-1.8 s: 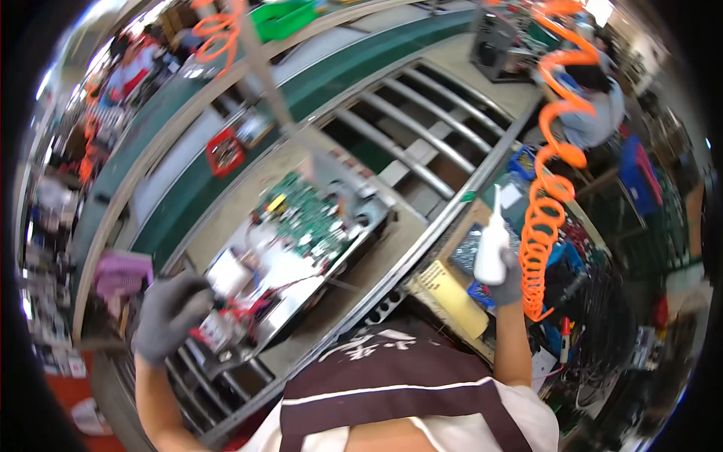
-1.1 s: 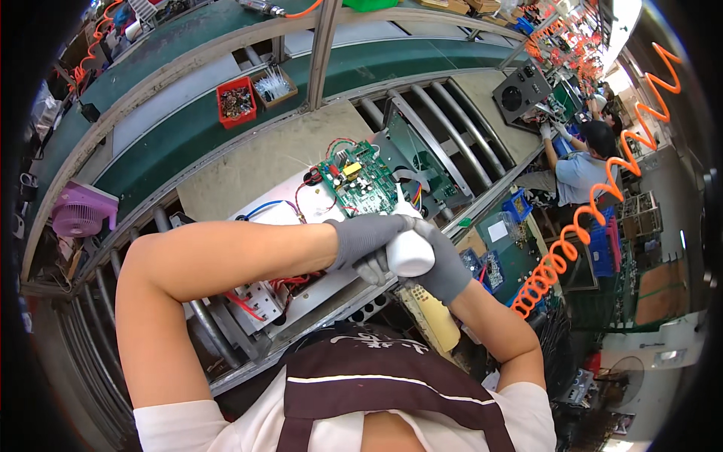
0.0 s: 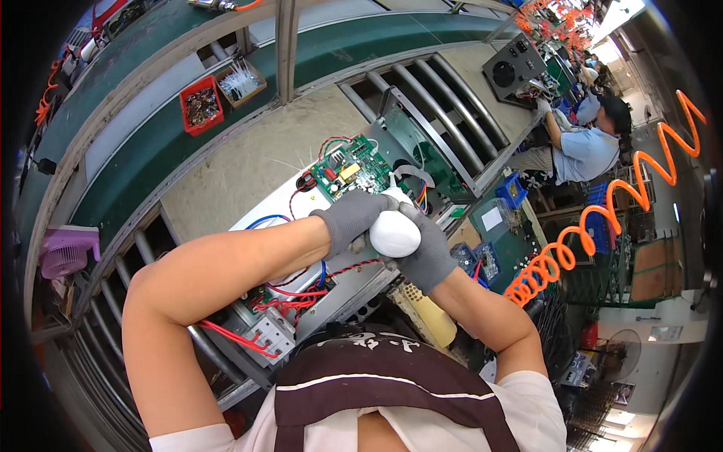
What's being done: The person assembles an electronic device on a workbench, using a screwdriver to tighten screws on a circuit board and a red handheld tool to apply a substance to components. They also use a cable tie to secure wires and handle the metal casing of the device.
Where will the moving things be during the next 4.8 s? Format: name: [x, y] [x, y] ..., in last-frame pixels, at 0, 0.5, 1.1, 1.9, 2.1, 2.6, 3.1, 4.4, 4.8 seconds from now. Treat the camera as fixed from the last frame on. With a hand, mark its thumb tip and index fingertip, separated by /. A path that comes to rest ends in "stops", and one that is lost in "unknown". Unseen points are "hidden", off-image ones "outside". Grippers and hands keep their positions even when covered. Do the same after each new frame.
white glue bottle: [394, 227] [381, 225] [471, 273] [494, 248] [497, 244] [504, 237] stops
red wires with ring terminals: [232, 337] [232, 337] [202, 338] [166, 337] [206, 323] [198, 311] [188, 354] [194, 368] [188, 364]
left hand: [391, 201]/[393, 220] [397, 197]/[390, 216] [345, 365]/[344, 334] [213, 369]/[194, 369] [218, 370]/[210, 363] [211, 376]/[201, 365] [142, 379]/[145, 357] [157, 371]/[151, 359] [151, 395]/[136, 374]
right hand: [406, 204]/[385, 211] [406, 206]/[381, 206] [481, 280]/[469, 255] [503, 236]/[508, 225] [473, 284]/[479, 273] [201, 293]/[175, 287] [163, 302]/[158, 300] [176, 323]/[163, 327] [172, 316]/[163, 314]

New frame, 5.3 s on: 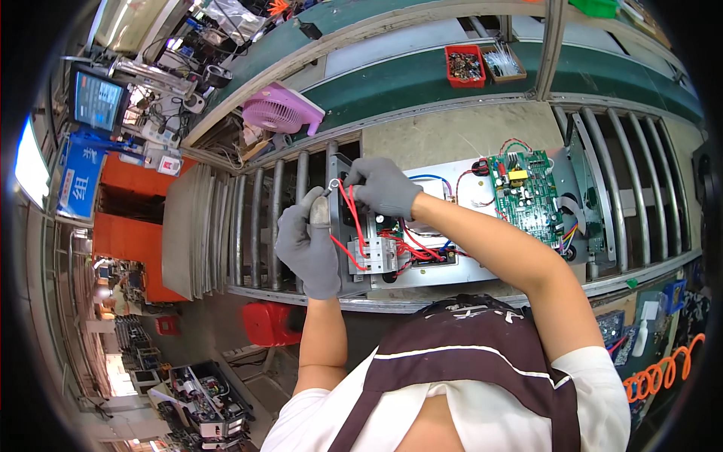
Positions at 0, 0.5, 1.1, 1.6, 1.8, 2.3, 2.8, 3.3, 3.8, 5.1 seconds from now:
red wires with ring terminals: [350, 226] [348, 255] [340, 261] [342, 246] [346, 244] [347, 225] [333, 222] [315, 192] [340, 194] [372, 208]
left hand: [321, 204]/[316, 191] [356, 196]/[350, 196] [344, 201]/[343, 198] [335, 200]/[325, 150] [338, 197]/[328, 150] [342, 187]/[326, 152] [344, 176]/[324, 154] [335, 144]/[321, 129] [356, 140]/[337, 129] [375, 154]/[361, 145]
right hand: [352, 191]/[352, 187] [357, 179]/[341, 180] [348, 189]/[330, 185] [357, 196]/[340, 188] [361, 209]/[341, 182] [389, 209]/[374, 176] [556, 340]/[553, 319] [616, 354]/[623, 347] [589, 333]/[594, 331] [625, 336]/[616, 342]

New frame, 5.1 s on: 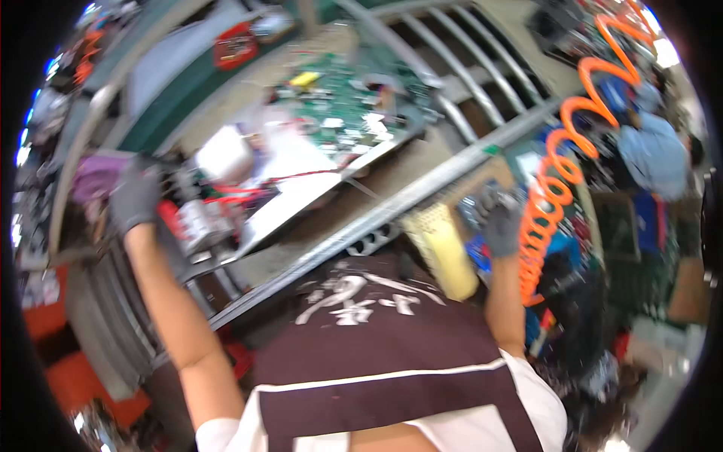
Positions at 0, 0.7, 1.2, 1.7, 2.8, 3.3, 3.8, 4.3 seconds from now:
red wires with ring terminals: [169, 216] [186, 215] [184, 215] [185, 216] [183, 219] [182, 223] [161, 224] [155, 214]
right hand: [503, 193]/[497, 204] [181, 185]/[179, 175] [179, 187]/[186, 175] [172, 165]/[179, 162] [171, 166]/[176, 166] [171, 171]/[174, 167] [160, 176]/[164, 169] [445, 163]/[458, 152]

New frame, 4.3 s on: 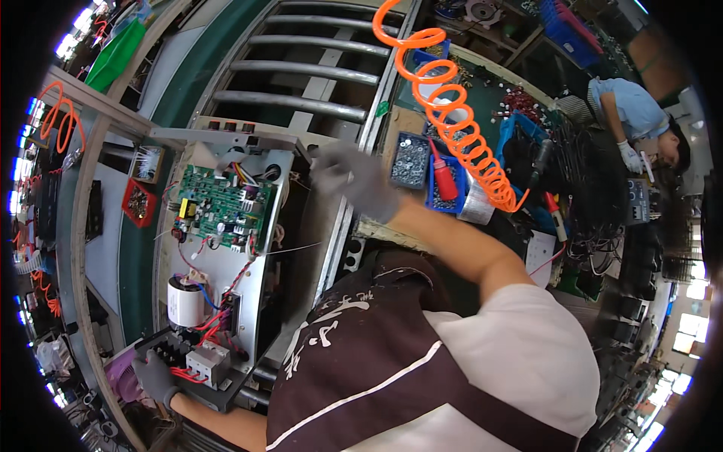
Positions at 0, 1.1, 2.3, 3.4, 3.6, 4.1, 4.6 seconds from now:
red squeeze bottle: [444, 177] [448, 127] hidden hidden hidden [449, 130] [449, 130]
red wires with ring terminals: [184, 374] [180, 368] [188, 356] [189, 369] [193, 354] [199, 363] [199, 364]
right hand: [327, 178]/[329, 159] [449, 161]/[445, 144] [443, 183]/[441, 178] [404, 176]/[388, 185] [216, 268]/[229, 271] [168, 344]/[163, 337] [168, 333]/[168, 328]

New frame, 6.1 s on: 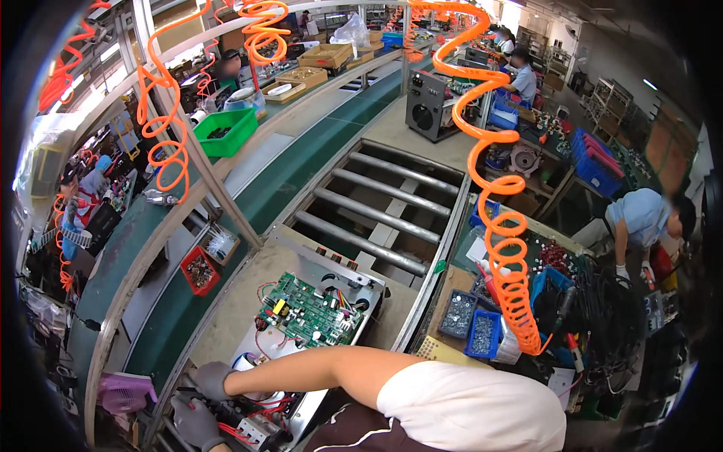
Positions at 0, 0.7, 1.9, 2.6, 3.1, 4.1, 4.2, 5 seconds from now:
red wires with ring terminals: [232, 432] [232, 429] [237, 432] [241, 429] [249, 411] [248, 402] [249, 402] [245, 419]
left hand: [193, 403]/[182, 399] [191, 402]/[177, 397] [195, 398]/[184, 401] [196, 399]/[186, 401] [206, 393]/[196, 394] [204, 388]/[195, 388] [204, 388]/[194, 387] [202, 399]/[190, 399]
right hand: [201, 391]/[202, 382] [200, 364]/[192, 363] [219, 405]/[217, 402] [215, 400]/[218, 398] [217, 393]/[222, 386] [220, 384]/[224, 381] [221, 385]/[223, 382] [217, 400]/[224, 395]

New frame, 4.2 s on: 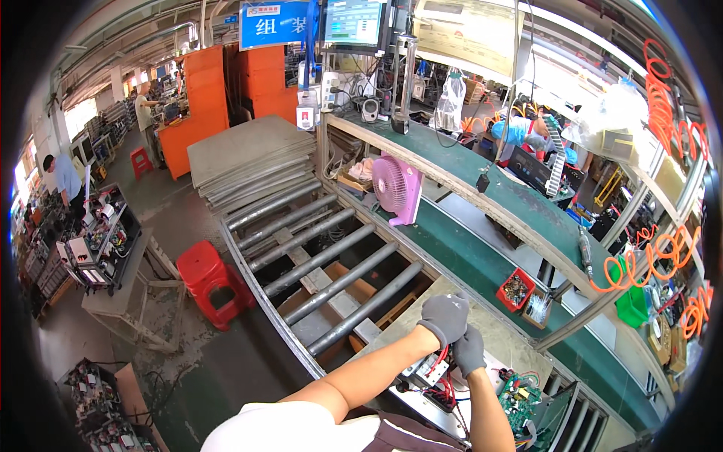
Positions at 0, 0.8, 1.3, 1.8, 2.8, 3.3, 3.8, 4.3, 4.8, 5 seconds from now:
red wires with ring terminals: [441, 356] [427, 350] [422, 343] [418, 341] [419, 338] [421, 341] [409, 321] hidden hidden hidden
left hand: [457, 314]/[457, 303] [449, 312]/[447, 298] [451, 306]/[443, 294] [449, 303]/[444, 292] [450, 302]/[443, 290] [451, 304]/[444, 292] [450, 297]/[448, 286] [443, 285]/[437, 268] [448, 289]/[441, 273] [450, 289]/[442, 273]
right hand: [452, 328]/[451, 327] [445, 325]/[443, 329] [448, 320]/[454, 315] [449, 320]/[459, 311] [442, 331]/[442, 325] [441, 330]/[443, 324] [431, 309]/[432, 302] [426, 301]/[430, 300] [430, 295]/[430, 296] [431, 297]/[430, 298]

